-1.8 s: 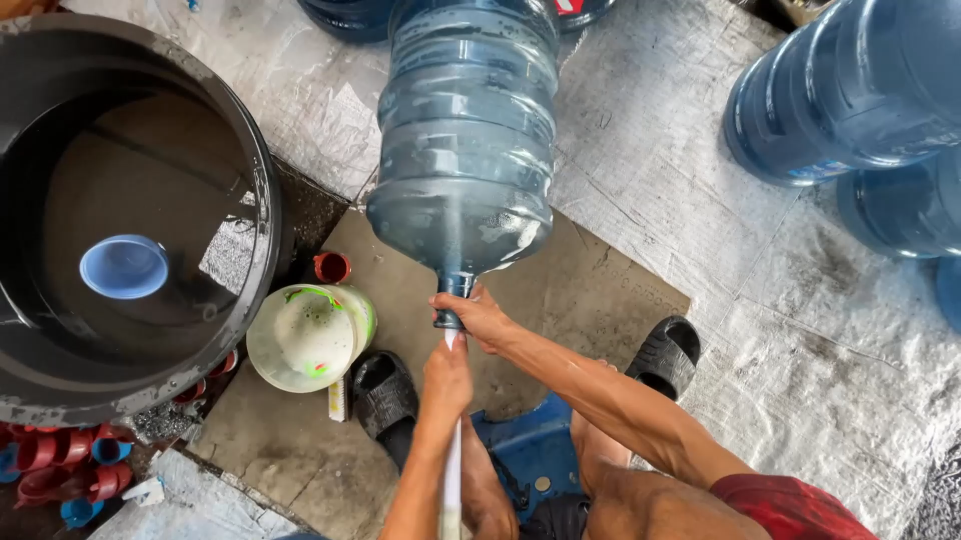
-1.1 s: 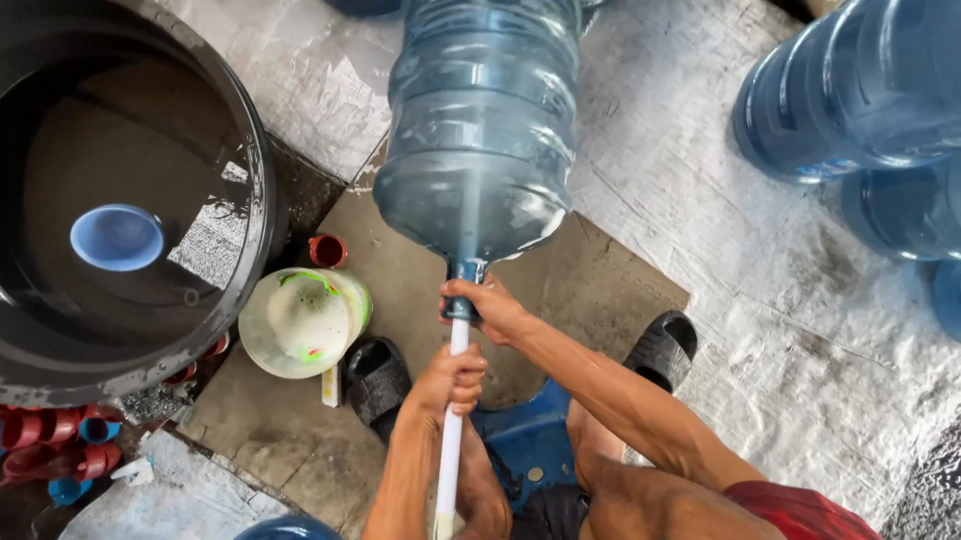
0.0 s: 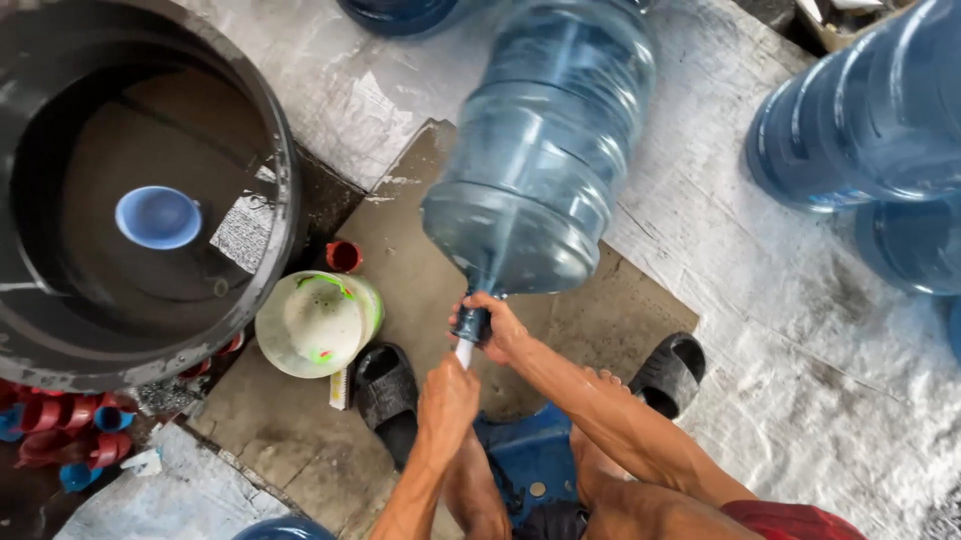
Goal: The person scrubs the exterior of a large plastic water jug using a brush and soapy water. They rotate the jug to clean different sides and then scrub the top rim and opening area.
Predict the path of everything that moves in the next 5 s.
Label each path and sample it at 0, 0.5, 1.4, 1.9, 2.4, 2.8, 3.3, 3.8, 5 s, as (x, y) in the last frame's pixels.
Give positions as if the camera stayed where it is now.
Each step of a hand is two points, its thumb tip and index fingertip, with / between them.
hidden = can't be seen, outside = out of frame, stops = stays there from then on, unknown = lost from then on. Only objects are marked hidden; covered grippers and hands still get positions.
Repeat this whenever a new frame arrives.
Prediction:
large translucent blue water jug: (535, 158) (502, 144) (446, 134) (451, 134) (452, 136) (465, 137) (472, 140) (487, 130) (481, 139)
long white-handled bottle brush: (464, 351) (470, 346) (447, 341) (448, 337) (449, 335) (442, 335) (455, 330) (449, 332) (463, 333)
left hand: (465, 370)/(460, 377) (485, 370)/(484, 391) (456, 379)/(443, 389) (468, 363)/(454, 377) (472, 359)/(461, 376) (454, 355)/(452, 372) (478, 358)/(459, 365) (469, 363)/(454, 369) (487, 352)/(466, 362)
right hand: (466, 304)/(462, 304) (460, 299)/(458, 289) (428, 293)/(433, 285) (422, 293)/(426, 283) (426, 295)/(429, 285) (431, 291)/(431, 281) (435, 286)/(437, 278) (440, 289)/(443, 283) (438, 293)/(440, 287)

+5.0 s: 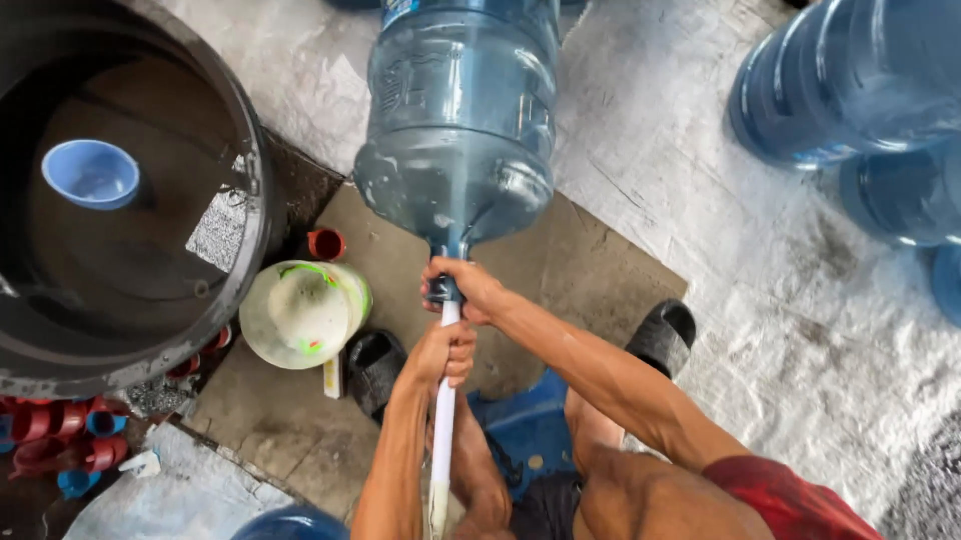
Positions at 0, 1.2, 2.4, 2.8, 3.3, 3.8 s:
large translucent blue water jug: (458, 112) (461, 116) (450, 222) (453, 213) stops
long white-handled bottle brush: (451, 312) (455, 328) (416, 375) stops
left hand: (475, 330)/(455, 342) (473, 367)/(461, 370) (425, 428)/(421, 400) (436, 421)/(430, 394) (433, 423)/(431, 396) (434, 429)/(434, 402)
right hand: (424, 274)/(426, 268) (434, 286)/(443, 284) (558, 144)/(563, 129) (517, 106)/(518, 72) (531, 120)/(526, 87) (533, 120)/(522, 83)

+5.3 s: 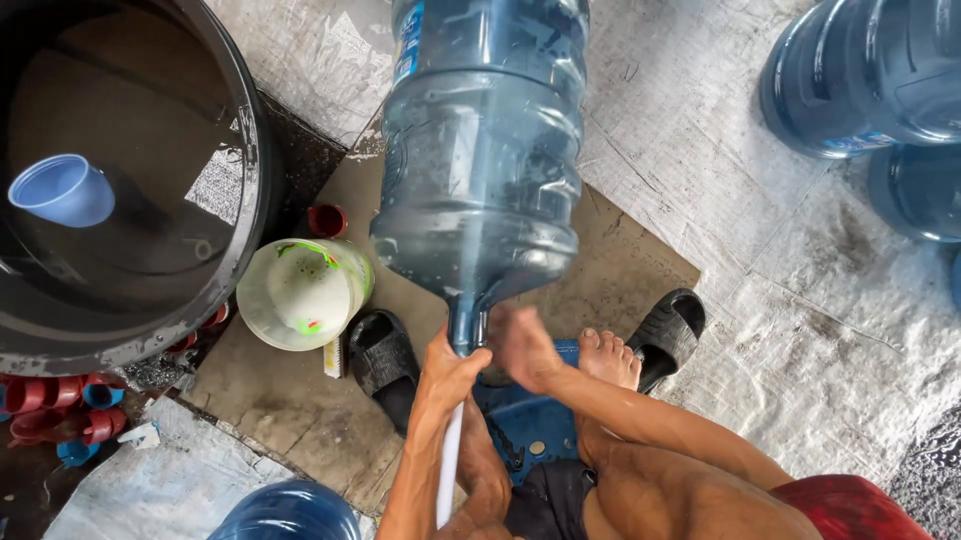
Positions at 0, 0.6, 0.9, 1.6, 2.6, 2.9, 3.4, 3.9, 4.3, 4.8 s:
large translucent blue water jug: (480, 150) (494, 138) (492, 132) (498, 135) (493, 130) (501, 124) (494, 127) (482, 118) (491, 115) (498, 108)
long white-handled bottle brush: (466, 318) (457, 366) (469, 363) (459, 362) (442, 357) (443, 352) (440, 354) (452, 350) (445, 348) (441, 346)
left hand: (491, 351)/(477, 340) (462, 389)/(462, 404) (485, 383)/(467, 396) (469, 385)/(457, 394) (452, 374)/(455, 373) (452, 368)/(452, 356) (450, 372)/(442, 376) (464, 370)/(454, 364) (454, 370)/(442, 370) (465, 366)/(456, 372)
right hand: (520, 307)/(500, 311) (451, 302)/(449, 307) (463, 293)/(454, 301) (453, 303)/(453, 314) (437, 296)/(433, 315) (439, 289)/(433, 311) (437, 292)/(437, 302) (428, 284)/(433, 303) (436, 288)/(441, 305) (434, 280)/(435, 292)

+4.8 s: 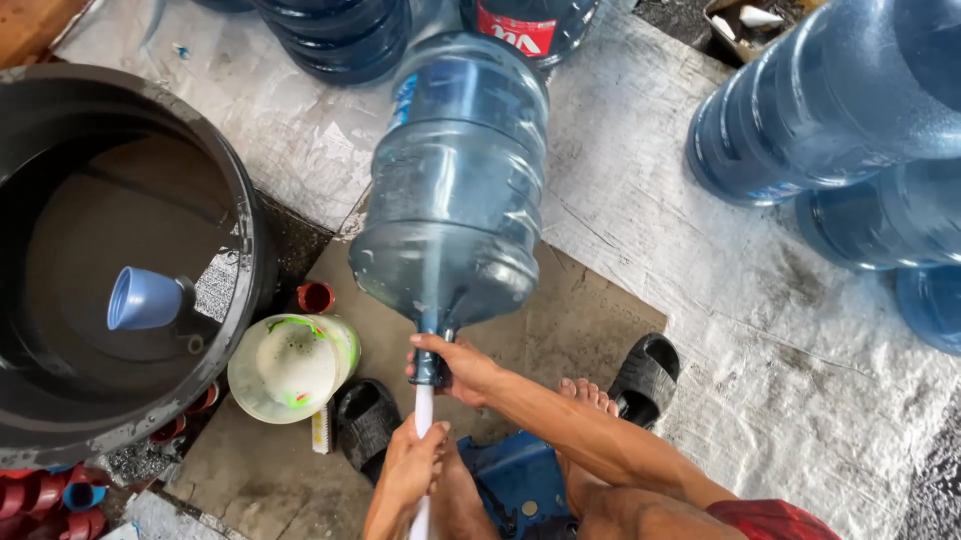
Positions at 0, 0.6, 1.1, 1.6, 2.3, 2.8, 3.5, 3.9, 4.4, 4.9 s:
large translucent blue water jug: (456, 189) (463, 197) (477, 200) (497, 192) (513, 197) (442, 190) (460, 200) (491, 202) stops
long white-handled bottle brush: (423, 403) (431, 406) (435, 408) (461, 400) (461, 400) (460, 400) (438, 405) (456, 405) stops
left hand: (447, 422)/(439, 429) (439, 435)/(426, 435) (461, 423)/(443, 432) (475, 414)/(469, 417) (485, 409)/(470, 415) (480, 415)/(472, 418) (454, 404)/(452, 378) (467, 409)/(465, 421) (476, 416)/(462, 422) (469, 418)/(463, 432)
right hand: (412, 339)/(414, 350) (419, 350)/(426, 363) (428, 354)/(428, 359) (464, 353)/(452, 345) (462, 337)/(447, 340) (460, 354)/(440, 343) (435, 351)/(427, 348) (444, 358)/(447, 352) (452, 359)/(451, 350) (452, 357)/(450, 349)

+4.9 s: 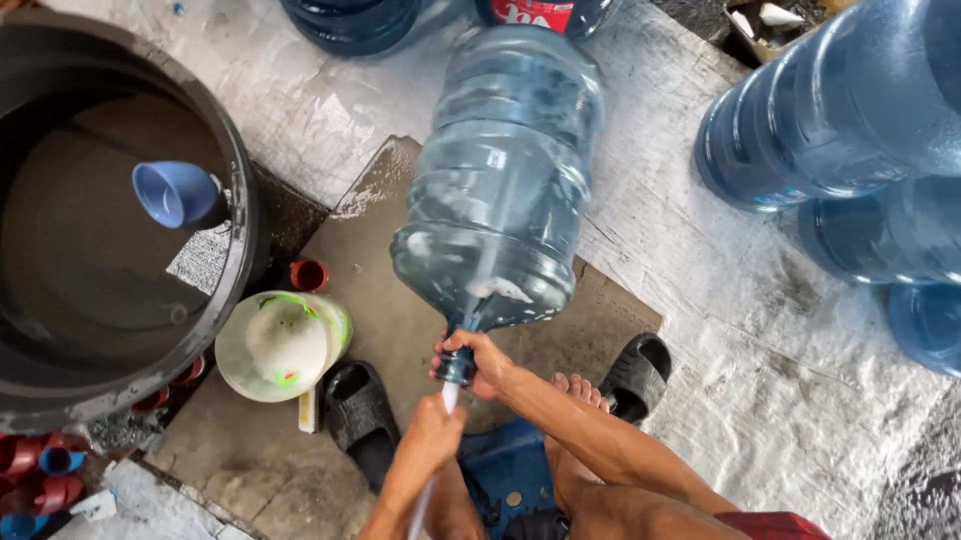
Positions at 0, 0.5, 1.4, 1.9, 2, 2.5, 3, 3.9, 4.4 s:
large translucent blue water jug: (499, 186) (502, 187) (513, 196) (510, 188) (512, 189) (518, 189) (499, 180) (479, 197) (464, 197)
long white-handled bottle brush: (449, 395) (446, 393) (445, 395) (456, 393) (446, 388) (449, 387) (460, 392) (412, 383) (406, 362)
left hand: (461, 409)/(454, 424) (470, 414)/(449, 416) (454, 415)/(450, 425) (479, 415)/(457, 416) (448, 405)/(440, 395) (468, 413)/(447, 415) (487, 411)/(474, 413) (436, 377)/(417, 361) (418, 379)/(408, 373)
right hand: (447, 347)/(445, 339) (446, 346)/(441, 336) (453, 349)/(444, 339) (454, 344)/(447, 335) (451, 346)/(446, 337) (461, 344)/(449, 333) (464, 348)/(449, 338) (474, 376)/(465, 376) (554, 98)/(545, 80)

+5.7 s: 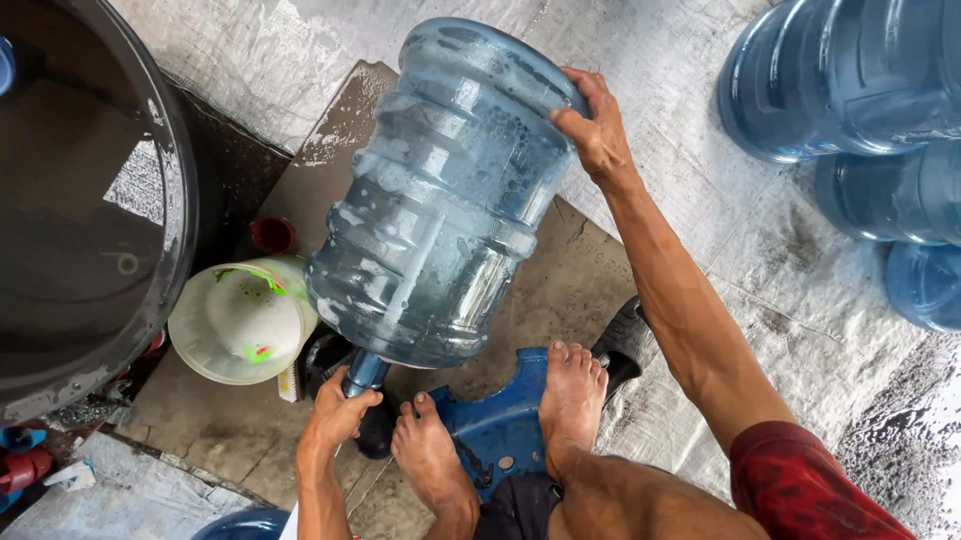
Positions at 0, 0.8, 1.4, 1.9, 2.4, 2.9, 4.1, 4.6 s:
left hand: (377, 396)/(345, 365) (376, 395)/(358, 367) (375, 395)/(367, 384) (373, 392)/(366, 369) (374, 395)/(346, 364) stops

